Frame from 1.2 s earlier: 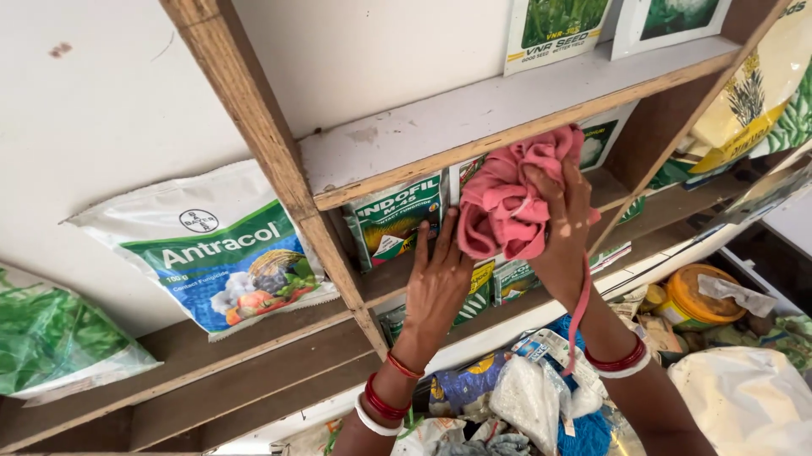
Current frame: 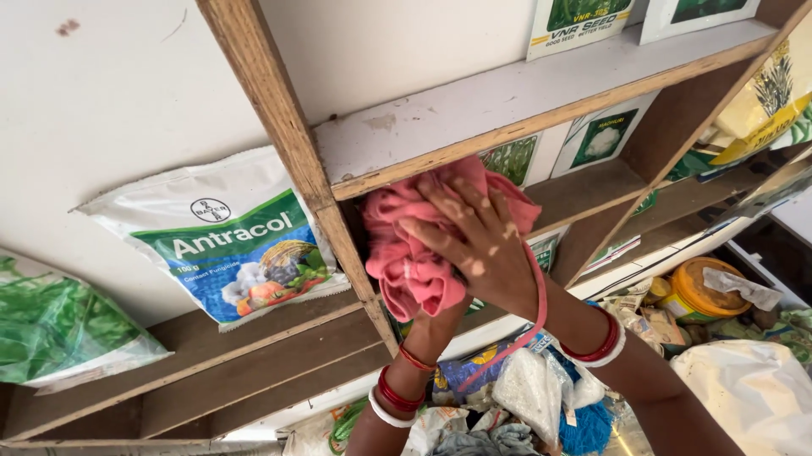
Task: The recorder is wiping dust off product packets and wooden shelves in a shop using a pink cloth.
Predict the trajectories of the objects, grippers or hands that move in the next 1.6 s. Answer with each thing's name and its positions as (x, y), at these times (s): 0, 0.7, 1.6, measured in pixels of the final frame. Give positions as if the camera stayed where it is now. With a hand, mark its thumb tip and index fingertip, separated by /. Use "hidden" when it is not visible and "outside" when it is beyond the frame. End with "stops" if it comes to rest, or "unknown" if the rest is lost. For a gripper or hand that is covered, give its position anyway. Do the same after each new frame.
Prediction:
pink cloth: (429, 238) (492, 237) (467, 233)
left hand: (466, 244)/(459, 212) (465, 252)/(452, 228) (468, 248)/(472, 225)
right hand: (455, 220)/(440, 193) (473, 266)/(493, 233) (506, 197)/(516, 158)

